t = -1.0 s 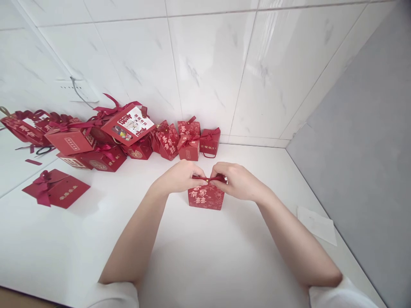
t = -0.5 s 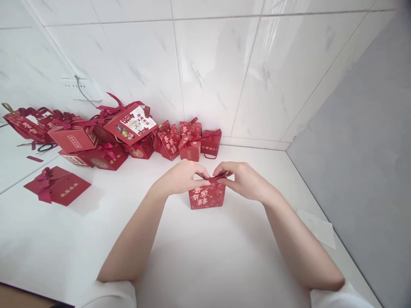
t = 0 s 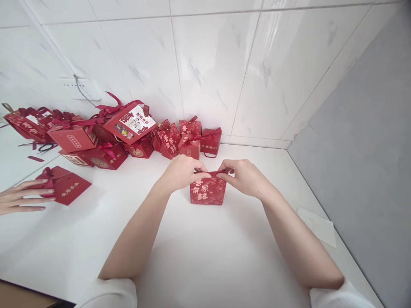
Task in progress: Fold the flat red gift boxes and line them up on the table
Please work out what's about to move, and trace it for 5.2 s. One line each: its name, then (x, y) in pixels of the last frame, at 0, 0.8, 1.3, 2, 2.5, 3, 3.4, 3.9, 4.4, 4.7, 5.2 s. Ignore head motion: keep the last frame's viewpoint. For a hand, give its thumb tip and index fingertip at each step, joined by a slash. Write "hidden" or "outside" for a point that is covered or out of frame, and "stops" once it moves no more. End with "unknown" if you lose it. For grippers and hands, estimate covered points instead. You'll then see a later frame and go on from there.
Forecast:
red floral gift box with gold characters: (208, 189) (211, 166) (210, 164) (210, 171) (213, 176) (203, 178) (209, 175) (211, 177) (207, 172) (209, 182) (209, 174)
left hand: (209, 175)/(206, 178) (204, 156)/(205, 155) (197, 159)/(203, 157) (198, 173)/(199, 170) (201, 181)/(204, 180) (183, 173)/(193, 169) (201, 180)/(204, 172) (199, 178)/(202, 174) (193, 178)/(206, 173) (210, 190)/(207, 169) (210, 192)/(199, 165)
right hand: (222, 175)/(220, 178) (223, 154)/(223, 154) (223, 160)/(217, 157) (222, 175)/(219, 178) (225, 177)/(221, 184) (213, 192)/(211, 178) (219, 183)/(214, 182) (220, 183)/(217, 177) (212, 196)/(213, 178) (214, 193)/(214, 176) (216, 189)/(216, 196)

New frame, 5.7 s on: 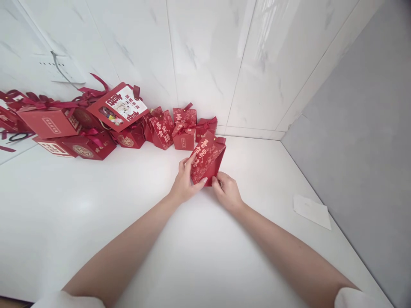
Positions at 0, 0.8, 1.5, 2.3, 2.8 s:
red floral gift box with gold characters: (207, 160) (214, 164) (216, 165) (203, 153) (207, 167)
left hand: (205, 179)/(194, 153) (208, 183)/(200, 156) (209, 187)/(202, 157) (192, 160)/(195, 158) (193, 164)/(207, 176)
right hand: (214, 177)/(215, 186) (218, 175)/(223, 185) (224, 171)/(226, 182) (219, 168)/(215, 164) (224, 172)/(213, 162)

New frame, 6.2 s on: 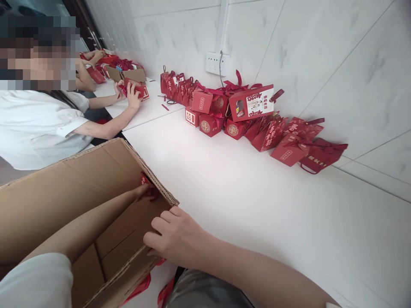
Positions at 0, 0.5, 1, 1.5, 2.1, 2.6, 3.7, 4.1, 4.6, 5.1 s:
red floral gift box with gold characters: (270, 134) (270, 134) (270, 134) (270, 134) (270, 131) (289, 173) (333, 196) (332, 196) (326, 192) (329, 193)
right hand: (146, 249)/(156, 240) (152, 254)/(149, 238) (261, 204)/(259, 200) (294, 172)/(292, 167) (300, 168)/(297, 166) (362, 160)/(343, 158) outside/(405, 198) outside/(392, 195) (409, 213)/(407, 207) outside

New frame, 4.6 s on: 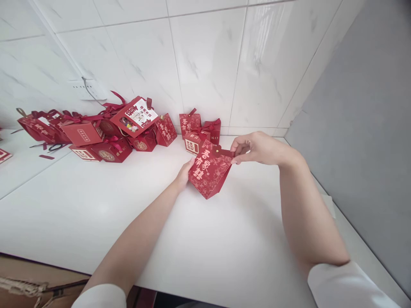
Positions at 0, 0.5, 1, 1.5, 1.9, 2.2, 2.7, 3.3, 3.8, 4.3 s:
red floral gift box with gold characters: (209, 169) (209, 169) (206, 155) (207, 156) (207, 156) (206, 156) (211, 152) stops
left hand: (195, 158)/(204, 161) (195, 159)/(204, 161) (195, 157)/(196, 157) (195, 157)/(199, 154) (195, 157)/(199, 155) (192, 154)/(199, 154) (198, 161)/(195, 163) (201, 163)/(199, 162) stops
right hand: (234, 161)/(233, 157) (232, 159)/(235, 152) (210, 163)/(213, 151) (214, 163)/(209, 157) (214, 164)/(209, 157) (212, 163)/(209, 156) (218, 155)/(220, 151) (223, 151)/(223, 159) stops

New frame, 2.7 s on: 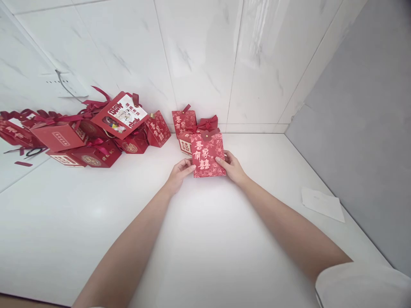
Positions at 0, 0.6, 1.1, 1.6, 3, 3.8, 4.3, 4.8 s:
left hand: (195, 165)/(191, 167) (197, 167)/(195, 166) (198, 166)/(196, 165) (198, 166)/(196, 165) (193, 162)/(193, 158) (179, 159)/(190, 162) (194, 166)/(196, 157) (204, 174)/(196, 152)
right hand: (216, 158)/(218, 153) (222, 153)/(222, 161) (221, 153)/(221, 161) (223, 152)/(221, 161) (225, 151)/(220, 161) (217, 164)/(213, 158) (217, 163)/(216, 149) (212, 165)/(213, 145)

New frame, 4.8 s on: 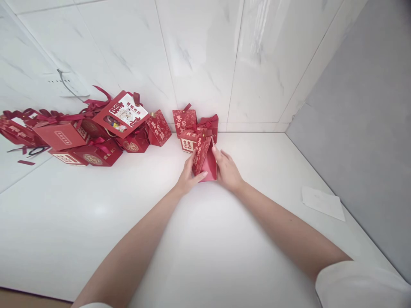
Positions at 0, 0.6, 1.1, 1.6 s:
red floral gift box with gold characters: (205, 158) (194, 152) (198, 159) (182, 160)
left hand: (204, 173)/(197, 150) (181, 157)/(193, 154) (176, 154)/(189, 155) (176, 156)/(181, 155)
right hand: (213, 164)/(214, 144) (210, 162)/(202, 163) (223, 152)/(209, 156) (229, 147)/(212, 149)

